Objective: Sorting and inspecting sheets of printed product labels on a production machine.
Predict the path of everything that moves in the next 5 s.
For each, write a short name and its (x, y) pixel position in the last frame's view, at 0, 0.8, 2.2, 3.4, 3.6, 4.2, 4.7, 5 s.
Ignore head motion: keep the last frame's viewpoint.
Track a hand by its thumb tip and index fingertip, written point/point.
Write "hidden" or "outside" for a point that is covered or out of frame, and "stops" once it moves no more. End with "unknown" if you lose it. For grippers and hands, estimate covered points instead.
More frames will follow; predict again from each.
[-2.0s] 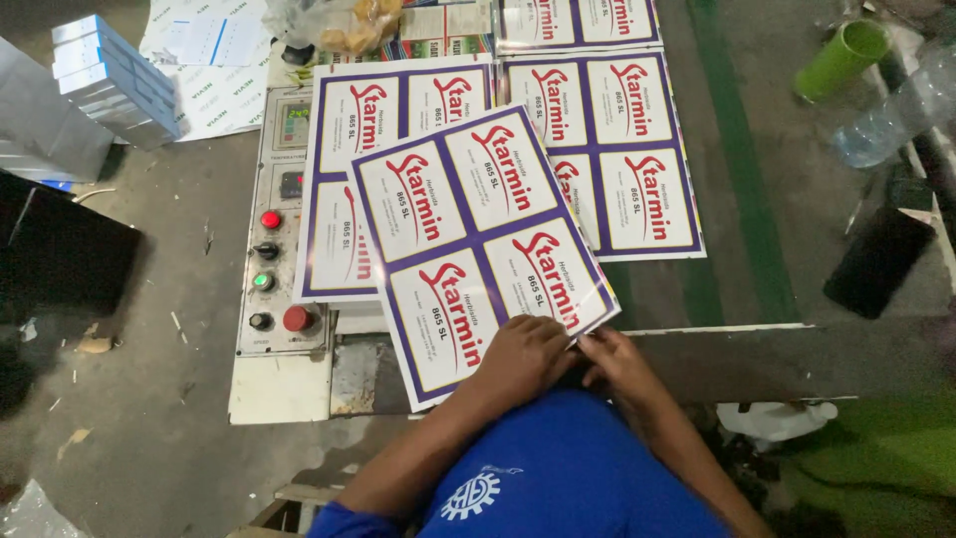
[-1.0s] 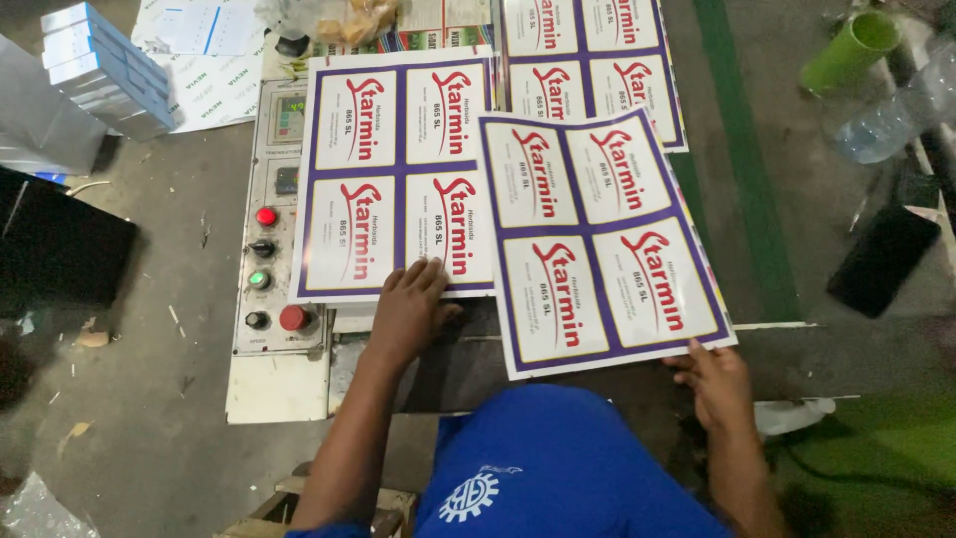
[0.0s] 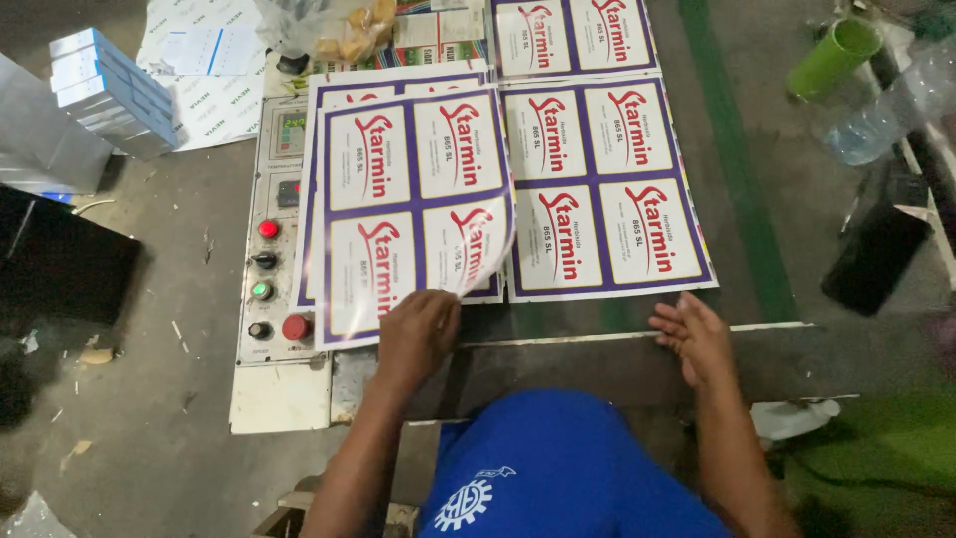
Starmin label sheet: (415, 209) (536, 246) (601, 200) (586, 72) stops
Starmin label sheet: (400, 82) (400, 82) (408, 197) (517, 241) (586, 240) (625, 241) (576, 72) (576, 72)
Starmin label sheet: hidden hidden (382, 181) (382, 181) (382, 181) (401, 178) (401, 200) (453, 228)
left hand: (454, 309)/(451, 302) (472, 302)/(469, 291) (447, 292)/(445, 289) (497, 312)/(494, 295) (462, 316)/(444, 278) (428, 282)/(425, 278) (439, 298)/(437, 293) (532, 339)/(530, 327)
right hand: (682, 301)/(679, 292) (647, 336)/(641, 331) (676, 297)/(673, 293) (634, 323)/(627, 321) (685, 333)/(676, 327) (695, 347)/(689, 338) (667, 285)/(666, 276) (580, 333)/(570, 322)

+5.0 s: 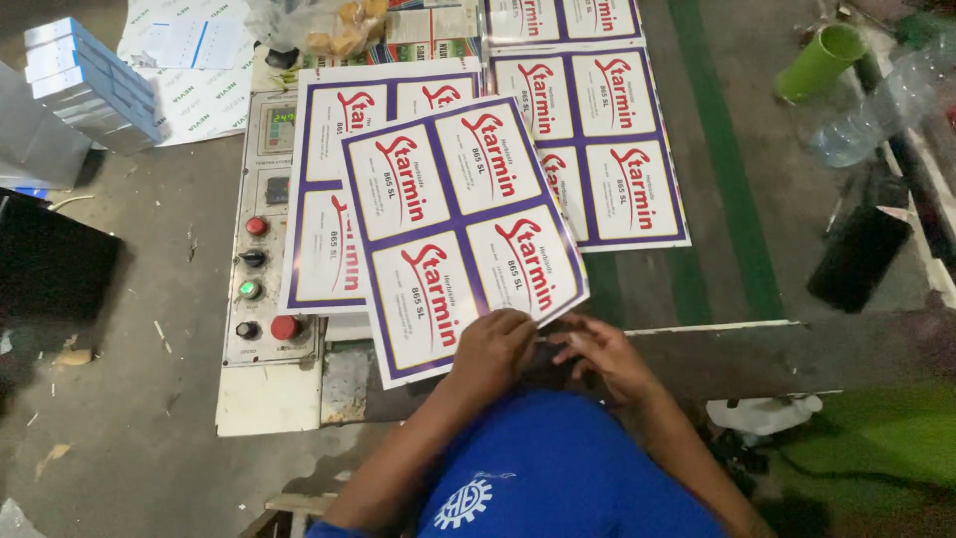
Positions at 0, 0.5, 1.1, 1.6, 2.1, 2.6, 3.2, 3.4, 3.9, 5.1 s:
Starmin label sheet: (460, 232) (535, 246) (625, 250) (605, 218) (581, 74) (581, 74) (581, 74) (581, 74) (581, 74) hidden
Starmin label sheet: (351, 142) (351, 142) (436, 178) (431, 188) (447, 238) (520, 248) (628, 252) (624, 254) (608, 222) (613, 78)
Starmin label sheet: hidden hidden hidden hidden (342, 117) (342, 117) (397, 186) (400, 189) (410, 203) (553, 244)
left hand: (533, 341)/(530, 329) (480, 307)/(475, 291) (439, 294)/(437, 287) (435, 279)/(429, 278) (504, 326)/(499, 322) (517, 329)/(509, 312) (432, 298)/(427, 290) (431, 284)/(429, 279) (446, 297)/(444, 292) (460, 305)/(436, 271)
right hand: (576, 335)/(566, 323) (639, 330)/(633, 323) (702, 357)/(696, 349) (669, 315)/(666, 307) (601, 327)/(592, 312) (606, 326)/(600, 321) (704, 361)/(700, 351) (699, 362)/(694, 355) (676, 311)/(672, 304) (654, 337)/(648, 331)

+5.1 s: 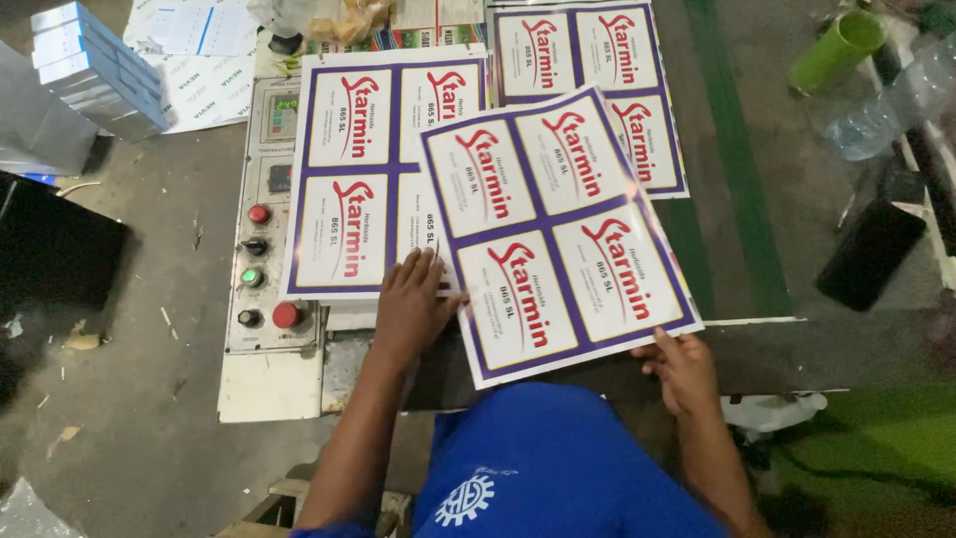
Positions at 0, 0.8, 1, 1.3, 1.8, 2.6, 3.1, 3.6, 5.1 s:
Starmin label sheet: (553, 235) (635, 246) (621, 222) (581, 51) (581, 51) (581, 51) (581, 51) (581, 51) hidden
Starmin label sheet: (381, 170) (401, 168) (406, 189) (405, 199) (479, 251) (630, 248) (624, 246) (606, 160) (606, 160)
Starmin label sheet: hidden hidden (399, 64) (399, 64) (399, 64) (394, 172) (396, 177) (373, 171) (647, 271)
Starmin label sheet: hidden hidden hidden hidden hidden hidden hidden (438, 226) (411, 216)
left hand: (461, 295)/(438, 260) (441, 275)/(438, 273) (444, 283)/(440, 279) (449, 292)/(445, 288) (572, 351)/(566, 329) (430, 290)/(424, 278) (424, 272)/(412, 276) (367, 245)/(362, 241) (458, 336)/(453, 311)
right hand: (658, 331)/(652, 325) (703, 355)/(696, 347) (684, 322)/(680, 314) (685, 316)/(685, 304) (576, 328)/(572, 314) (705, 348)/(703, 340) (687, 350)/(680, 343) (680, 309)/(686, 296) (718, 364)/(712, 355)

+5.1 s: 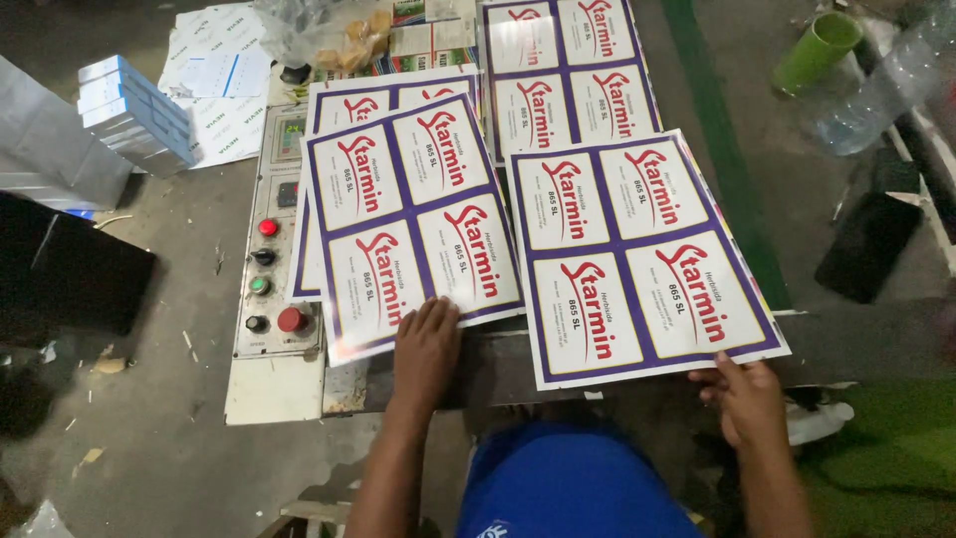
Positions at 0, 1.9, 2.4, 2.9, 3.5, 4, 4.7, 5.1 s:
Starmin label sheet: (639, 257) (583, 24) stops
Starmin label sheet: (411, 217) (572, 182) (623, 143) (594, 184) (616, 181) (575, 42) stops
Starmin label sheet: (366, 108) (366, 108) (366, 108) (366, 108) (366, 108) (417, 197) (441, 196) (577, 223)
right hand: (721, 354)/(715, 346) (677, 260)/(672, 262) (706, 268)/(704, 265) (688, 321)/(686, 308) (652, 253)/(645, 252) (614, 310)/(606, 296) (552, 302)/(542, 278) (630, 303)/(624, 296)

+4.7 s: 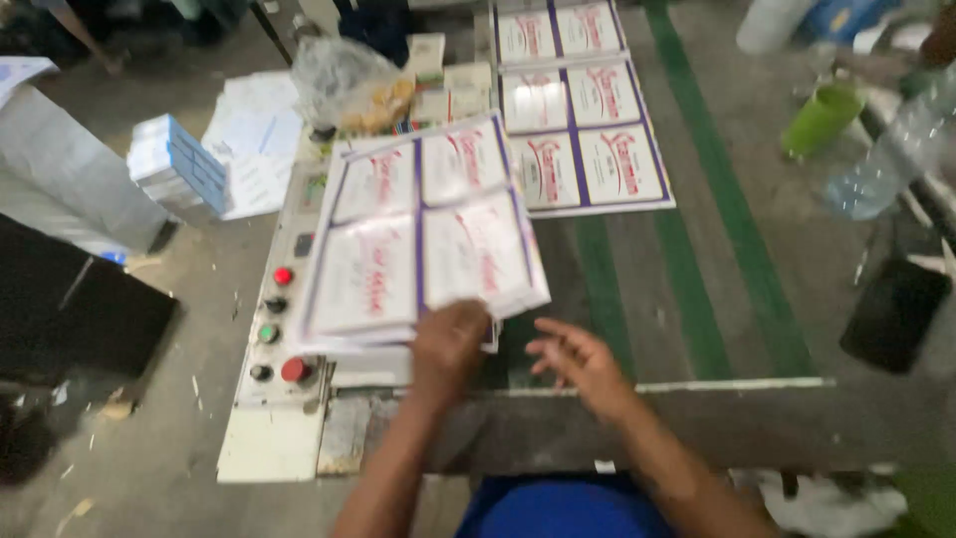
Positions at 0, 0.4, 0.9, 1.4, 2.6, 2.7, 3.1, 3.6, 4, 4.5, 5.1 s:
Starmin label sheet: (423, 232) (564, 258) (597, 247) (576, 129) (576, 129) (576, 129) (576, 129) (576, 129) (576, 129) hidden hidden
Starmin label sheet: hidden (384, 245) (404, 237) (434, 262) (620, 303) (617, 296) (606, 263) (587, 147) stops
Starmin label sheet: hidden hidden hidden (337, 231) (412, 243) (414, 245) (405, 252) (407, 246) (396, 245) (513, 301) (637, 287)
Starmin label sheet: hidden hidden hidden hidden hidden hidden hidden hidden (458, 276) (458, 276) (411, 247)
left hand: (481, 328)/(481, 314) (514, 373)/(515, 350) (440, 346)/(438, 334) (485, 359)/(484, 348) (425, 334)/(423, 328) (424, 330)/(418, 327) (410, 329)/(407, 326) (421, 354)/(421, 339) (404, 307)/(399, 306) (569, 413)/(570, 387) (438, 362)/(437, 346)
right hand: (556, 351)/(546, 327) (640, 356)/(635, 349) (676, 332)/(671, 328) (622, 345)/(614, 334) (706, 407)/(698, 397) (698, 395)/(691, 386) (680, 342)/(673, 341) (668, 379)/(662, 359) (628, 369)/(617, 352) (585, 385)/(575, 379) (710, 386)/(704, 378)

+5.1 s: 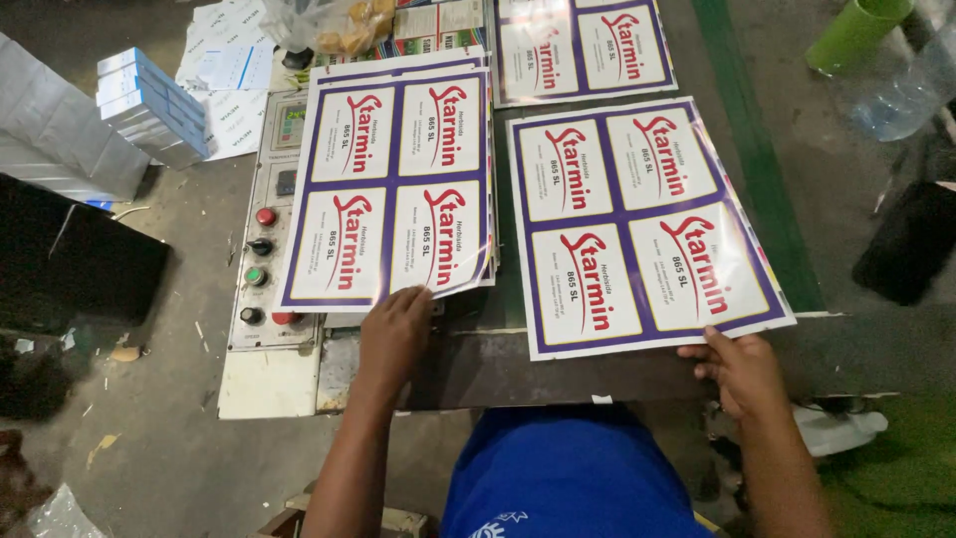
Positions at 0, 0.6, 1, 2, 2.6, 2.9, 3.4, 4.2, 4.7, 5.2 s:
Starmin label sheet: (639, 227) (604, 171) (587, 38) (587, 38) (587, 38) (587, 38) (587, 38) hidden hidden hidden
Starmin label sheet: (391, 185) (398, 201) (473, 253) (633, 257) (613, 173) stops
Starmin label sheet: hidden (392, 82) (392, 82) (392, 178) (373, 184) (436, 206) (532, 263) (624, 258) (608, 207) (614, 162)
Starmin label sheet: hidden hidden hidden hidden (349, 186) (349, 186) (349, 186) (395, 179) (400, 210) (510, 262)
left hand: (428, 308)/(427, 292) (430, 304)/(425, 294) (550, 359)/(549, 337) (404, 287)/(403, 282) (374, 269)/(370, 267) (495, 332)/(495, 311) (465, 311)/(461, 292) (416, 294)/(412, 287) (433, 311)/(428, 302) (566, 378)/(565, 353)
right hand: (708, 331)/(703, 322) (659, 264)/(650, 259) (575, 346)/(564, 333) (726, 365)/(719, 357) (687, 302)/(679, 296) (611, 338)/(601, 322) (649, 344)/(641, 342) (713, 371)/(707, 363) (684, 316)/(677, 311) (595, 350)/(584, 338)

